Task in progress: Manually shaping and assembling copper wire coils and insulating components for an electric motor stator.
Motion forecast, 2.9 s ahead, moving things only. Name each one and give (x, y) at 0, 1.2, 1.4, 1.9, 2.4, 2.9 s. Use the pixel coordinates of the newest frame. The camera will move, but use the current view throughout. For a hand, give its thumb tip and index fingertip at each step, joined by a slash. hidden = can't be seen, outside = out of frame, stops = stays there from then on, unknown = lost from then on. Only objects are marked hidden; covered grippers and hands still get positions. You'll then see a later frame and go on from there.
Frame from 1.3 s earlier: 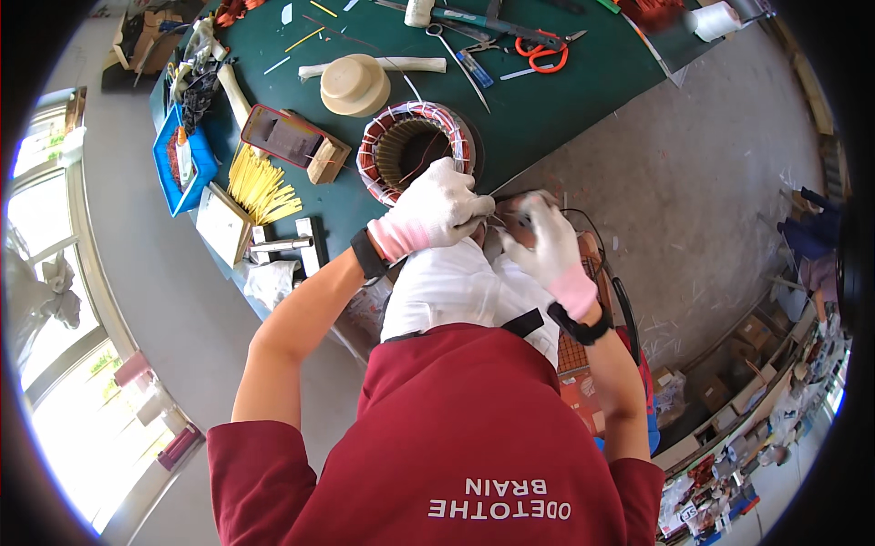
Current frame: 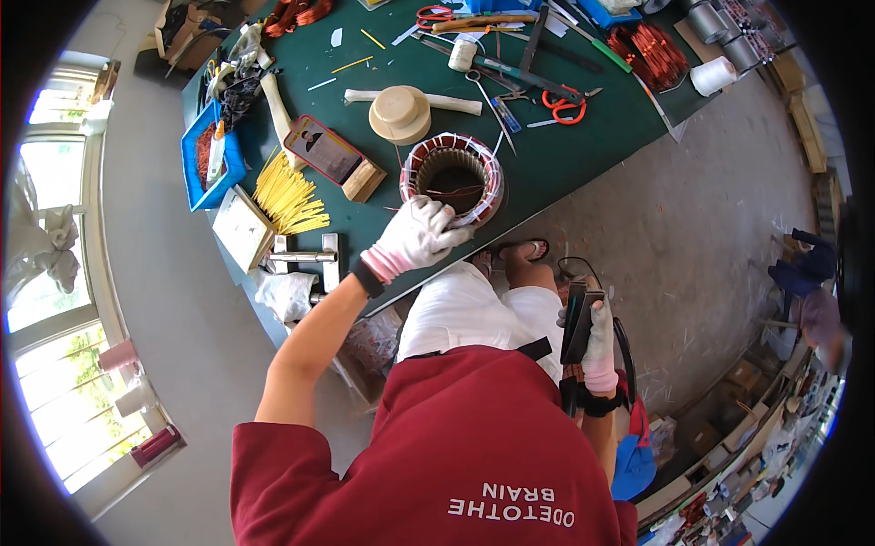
black handheld wire stripping tool: (578, 324) (564, 318) (551, 318) (550, 333) (532, 301) (547, 314)
left hand: (448, 243)/(469, 231) (505, 242)/(517, 233) (496, 243)/(509, 238) (498, 247)/(511, 245) (501, 249)/(515, 247) (501, 251)/(517, 248)
right hand: (596, 300)/(582, 297) (576, 297)/(565, 286) (538, 304)/(551, 292) (535, 304)/(537, 296) (519, 266)/(519, 264) (533, 274)/(526, 270)

